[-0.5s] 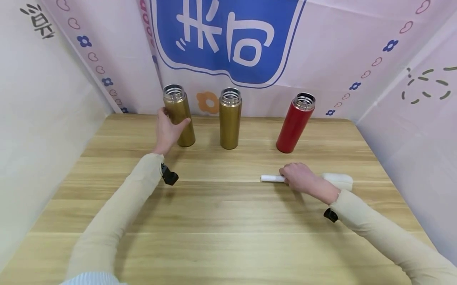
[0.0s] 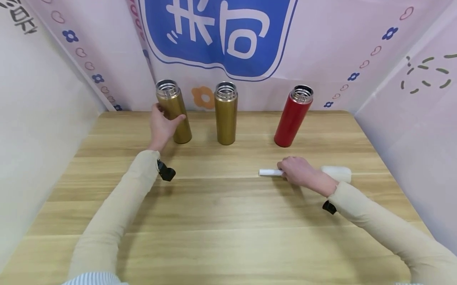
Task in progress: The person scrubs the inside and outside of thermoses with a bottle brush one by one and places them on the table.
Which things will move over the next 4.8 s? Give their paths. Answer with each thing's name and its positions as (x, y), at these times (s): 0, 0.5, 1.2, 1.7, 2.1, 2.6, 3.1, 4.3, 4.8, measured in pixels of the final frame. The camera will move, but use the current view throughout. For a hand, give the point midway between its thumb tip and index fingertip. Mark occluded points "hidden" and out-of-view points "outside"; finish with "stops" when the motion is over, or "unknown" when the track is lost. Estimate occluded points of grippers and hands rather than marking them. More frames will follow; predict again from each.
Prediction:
gold thermos: (174, 112) (175, 111) (174, 112) (174, 112) (174, 112) (174, 111) (174, 111) (211, 160) (214, 163)
white sponge bottle brush: (306, 173) (302, 177) (305, 181) (306, 183) (302, 185) (296, 184) (288, 181) (305, 156) (313, 133)
right hand: (277, 174) (279, 171) (276, 166) (277, 166) (278, 166) (280, 153) (294, 142) (341, 129) (361, 111)

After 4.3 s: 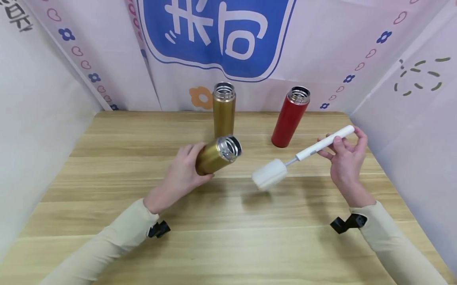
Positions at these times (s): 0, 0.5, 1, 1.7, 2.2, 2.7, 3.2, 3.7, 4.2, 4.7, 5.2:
gold thermos: (209, 160) (212, 163) (214, 164) (221, 163) (225, 164) (238, 164) (235, 164) (226, 165) (230, 164) (230, 162) (225, 162)
white sponge bottle brush: (302, 156) (310, 133) (304, 134) (295, 139) (285, 144) (277, 149) (274, 148) (275, 147) (282, 145) (294, 139) (297, 138)
left hand: (204, 160) (213, 163) (218, 164) (224, 162) (227, 163) (239, 166) (237, 165) (230, 164) (231, 164) (230, 162) (227, 161)
right hand: (337, 130) (357, 112) (357, 113) (343, 119) (330, 125) (298, 136) (291, 137) (318, 124) (333, 119) (344, 114) (348, 114)

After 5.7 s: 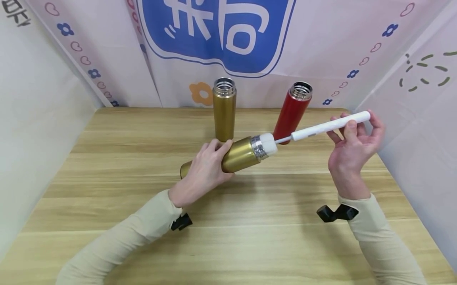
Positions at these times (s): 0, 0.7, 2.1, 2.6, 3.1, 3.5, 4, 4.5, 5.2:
gold thermos: (226, 159) (226, 160) (230, 158) (228, 157) (226, 156) (225, 156) (238, 157) (242, 158) (226, 159)
white sponge bottle brush: (298, 135) (284, 144) (281, 144) (297, 138) (300, 136) (294, 138) (276, 147) (280, 145) (294, 141)
left hand: (228, 158) (230, 159) (228, 160) (228, 158) (226, 157) (226, 157) (236, 158) (241, 159) (227, 160)
right hand: (351, 114) (330, 124) (336, 123) (361, 117) (369, 114) (359, 118) (317, 130) (304, 131) (354, 119)

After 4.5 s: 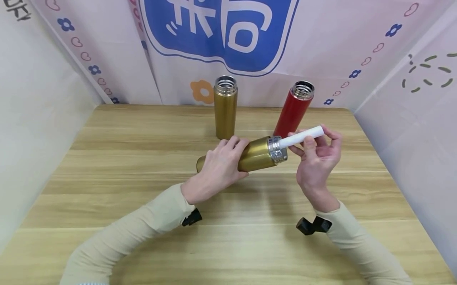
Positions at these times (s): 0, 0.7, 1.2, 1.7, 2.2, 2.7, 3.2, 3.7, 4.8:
gold thermos: (243, 157) (226, 158) (226, 157) (231, 158) (240, 159) (227, 160) (224, 159) (222, 158) (238, 157)
white sponge bottle brush: (281, 144) (295, 141) (297, 140) (280, 146) (280, 147) (278, 147) (295, 143) (296, 140) (278, 143)
left hand: (242, 158) (228, 159) (228, 158) (233, 159) (240, 160) (229, 161) (226, 159) (224, 159) (239, 158)
right hand: (306, 130) (357, 119) (360, 121) (334, 126) (302, 135) (329, 129) (353, 125) (355, 121) (302, 130)

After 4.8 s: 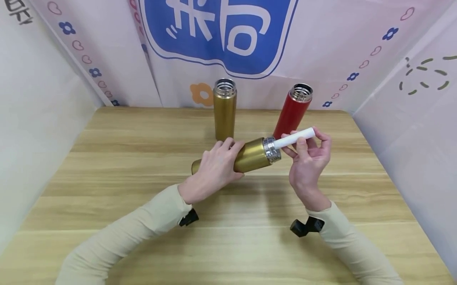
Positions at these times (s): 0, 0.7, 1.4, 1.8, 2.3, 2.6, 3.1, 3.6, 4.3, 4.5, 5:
gold thermos: (237, 158) (219, 161) (220, 159) (224, 160) (238, 161) (227, 161) (224, 161) (221, 160) (238, 162) (238, 159) (227, 160)
white sponge bottle brush: (276, 144) (284, 143) (290, 141) (280, 146) (278, 149) (272, 149) (288, 146) (295, 143) (278, 149) stops
left hand: (238, 160) (221, 161) (222, 160) (226, 160) (239, 161) (230, 161) (226, 161) (223, 161) (237, 161) (239, 160) (228, 160)
right hand: (300, 131) (335, 124) (345, 122) (328, 128) (300, 137) (319, 131) (341, 128) (349, 126) (311, 133) (300, 135) (325, 130)

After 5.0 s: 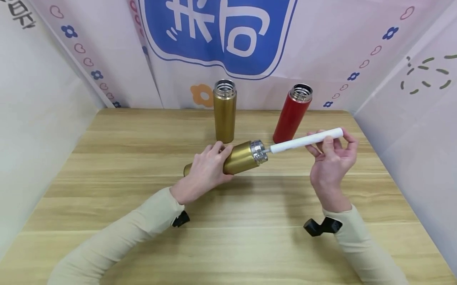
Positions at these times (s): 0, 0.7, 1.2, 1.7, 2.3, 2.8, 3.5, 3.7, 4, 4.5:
gold thermos: (227, 161) (223, 161) (223, 159) (237, 161) (226, 165) (221, 163) (219, 163) (222, 162) (223, 162) (236, 163)
white sponge bottle brush: (276, 148) (298, 143) (290, 144) (278, 150) (282, 149) (295, 144) (296, 143) (291, 145) (283, 147) (277, 149)
left hand: (228, 161) (224, 162) (225, 160) (239, 163) (227, 166) (223, 164) (221, 165) (224, 163) (225, 163) (238, 164)
right hand: (325, 130) (353, 126) (345, 127) (301, 137) (331, 130) (348, 126) (349, 127) (344, 128) (334, 131) (299, 136)

